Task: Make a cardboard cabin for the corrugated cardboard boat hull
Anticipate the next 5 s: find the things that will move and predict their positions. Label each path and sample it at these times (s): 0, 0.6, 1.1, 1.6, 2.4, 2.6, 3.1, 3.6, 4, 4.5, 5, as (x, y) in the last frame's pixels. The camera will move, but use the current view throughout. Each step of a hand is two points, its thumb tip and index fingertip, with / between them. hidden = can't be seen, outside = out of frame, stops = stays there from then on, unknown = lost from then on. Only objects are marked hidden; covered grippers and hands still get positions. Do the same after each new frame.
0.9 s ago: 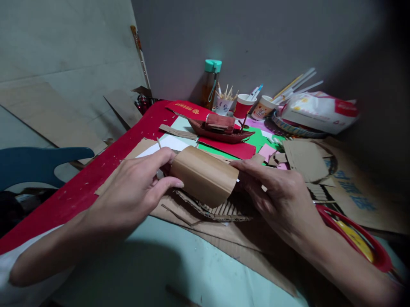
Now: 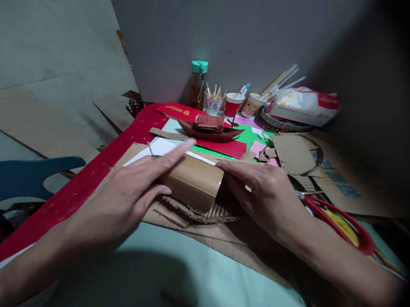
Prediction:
curved brown cardboard sheet: (192, 182) (193, 181) (188, 182) (188, 181) (187, 186) (190, 183) (188, 182) (189, 184) (192, 186) (197, 194) (193, 193)
left hand: (172, 185)/(189, 149) (181, 190)/(197, 163) (155, 141)/(164, 132) (168, 150)/(177, 143) (186, 169)/(197, 155) (183, 170)/(191, 156) (181, 171)/(188, 157) (179, 176)/(191, 158) (181, 176)/(194, 158) (193, 184)/(202, 164) (177, 161)/(187, 156)
right hand: (228, 173)/(217, 178) (226, 169)/(210, 172) (206, 193)/(194, 165) (209, 191)/(200, 161) (214, 200)/(206, 158) (257, 170)/(238, 161) (228, 180)/(221, 173) (233, 175)/(221, 178) (229, 177)/(220, 174) (224, 218)/(201, 172) (216, 209)/(201, 175)

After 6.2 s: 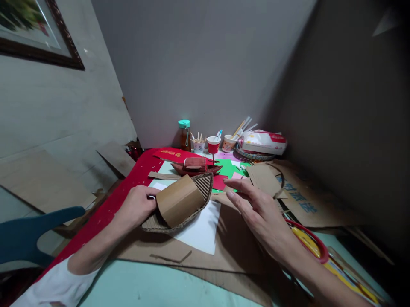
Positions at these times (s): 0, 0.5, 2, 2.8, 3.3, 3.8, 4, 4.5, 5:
curved brown cardboard sheet: (179, 200) (177, 190) (182, 191) (199, 222) (201, 225) (201, 224) (202, 225) (199, 230) (202, 224)
corrugated cardboard boat hull: (181, 209) (179, 201) (185, 201) (196, 239) (195, 242) (194, 244) (193, 244) (194, 249) (202, 250)
left hand: (164, 200)/(171, 202) (171, 199)/(173, 195) (164, 198)/(162, 203) (175, 228)/(179, 226) (178, 228)/(192, 219) (187, 217)/(198, 213) (190, 218)/(201, 216) (182, 228)/(199, 212) (191, 234)/(200, 193)
right hand: (228, 190)/(222, 185) (224, 200)/(215, 197) (218, 206)/(217, 215) (220, 207)/(224, 218) (220, 208)/(225, 219) (222, 207)/(223, 216) (226, 212)/(224, 215) (200, 262)/(191, 212) (211, 265)/(201, 201)

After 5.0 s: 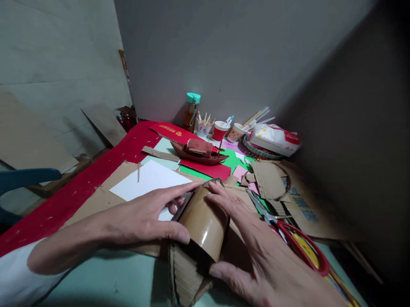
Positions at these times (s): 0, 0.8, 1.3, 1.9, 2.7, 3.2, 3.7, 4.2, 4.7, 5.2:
curved brown cardboard sheet: (205, 222) (216, 214) (218, 215) (220, 218) (220, 218) (220, 216) (223, 219) stops
corrugated cardboard boat hull: (197, 247) (221, 241) (217, 236) (217, 239) (208, 233) (207, 234) (219, 239) (219, 242) stops
left hand: (190, 232)/(204, 183) (186, 203)/(193, 204) (192, 213)/(187, 226) (195, 219)/(196, 231) (184, 193)/(190, 192) (199, 192)/(206, 183) (197, 195)/(205, 201) (197, 199)/(208, 201) (202, 198)/(205, 203) (198, 200)/(207, 205)
right hand: (211, 272)/(210, 195) (240, 233)/(223, 195) (242, 207)/(223, 194) (246, 213)/(224, 196) (235, 232)/(221, 196) (237, 234)/(220, 199) (238, 231)/(233, 192) (246, 238)/(238, 204) (246, 240)/(240, 202) (238, 237)/(233, 202)

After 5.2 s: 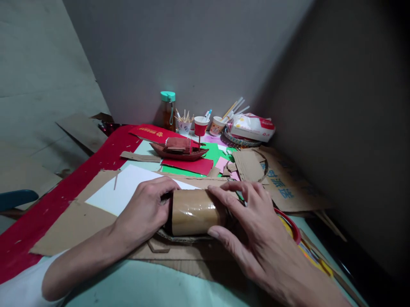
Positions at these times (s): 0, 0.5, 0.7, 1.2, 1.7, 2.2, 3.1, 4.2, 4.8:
curved brown cardboard sheet: (197, 212) (195, 212) (195, 212) (197, 213) (196, 212) (194, 211) (196, 212) (196, 219) (254, 164)
corrugated cardboard boat hull: (195, 234) (193, 232) (193, 231) (191, 235) (198, 228) (198, 227) (191, 224) (183, 243) (180, 198)
left hand: (174, 196)/(185, 199) (176, 192)/(183, 198) (176, 190)/(184, 192) (176, 190)/(181, 196) (178, 190)/(181, 193) (179, 197)/(182, 191) (145, 191)/(154, 197) (169, 223)/(172, 208) (150, 178)/(154, 171)
right hand: (210, 224)/(205, 192) (213, 219)/(202, 191) (212, 217)/(206, 185) (213, 218)/(208, 183) (249, 181)/(235, 165) (249, 180)/(233, 170) (247, 190)/(236, 191) (219, 214)/(212, 197) (273, 193)/(268, 190)

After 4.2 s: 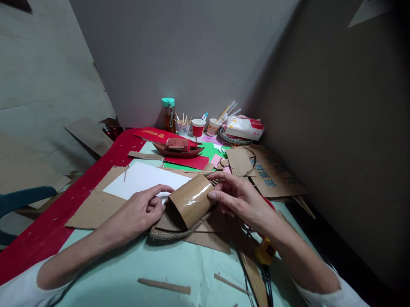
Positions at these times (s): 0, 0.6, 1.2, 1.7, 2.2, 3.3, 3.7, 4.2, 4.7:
curved brown cardboard sheet: (192, 200) (233, 154) (188, 216) (184, 207) (173, 193) (176, 194) (173, 193) (177, 193) (182, 203)
corrugated cardboard boat hull: (183, 220) (180, 185) (206, 183) stops
red-handled scissors: (259, 211) (259, 211) (259, 211) (259, 211) (246, 205) (230, 235) (234, 236) (232, 229) (233, 229)
left hand: (171, 201)/(173, 194) (156, 168)/(158, 164) (202, 184)/(194, 172) (203, 185)/(190, 167) (191, 177)/(176, 157) (184, 175)/(172, 156) (185, 174)/(172, 154) (186, 175)/(172, 158) (193, 185)/(179, 164)
right hand: (208, 192)/(204, 182) (241, 171)/(240, 171) (215, 193)/(210, 199) (242, 180)/(238, 180) (251, 205)/(246, 201) (222, 215)/(206, 228) (230, 259)/(217, 225) (230, 245)/(217, 221) (232, 240)/(221, 229)

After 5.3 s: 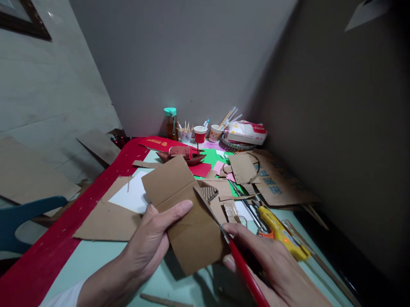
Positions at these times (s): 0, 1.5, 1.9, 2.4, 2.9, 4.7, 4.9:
curved brown cardboard sheet: (184, 215) (185, 232) (189, 240) (187, 245) (193, 250) (172, 293) (186, 206)
red-handled scissors: (232, 244) (229, 251) (230, 250) (227, 251) (231, 253) (258, 233) (284, 225)
right hand: (230, 255)/(217, 240) (213, 257)/(214, 256) (215, 250)/(215, 250) (210, 265)/(219, 260) (212, 265)/(213, 249) (227, 235)/(227, 221) (249, 201)/(252, 199)

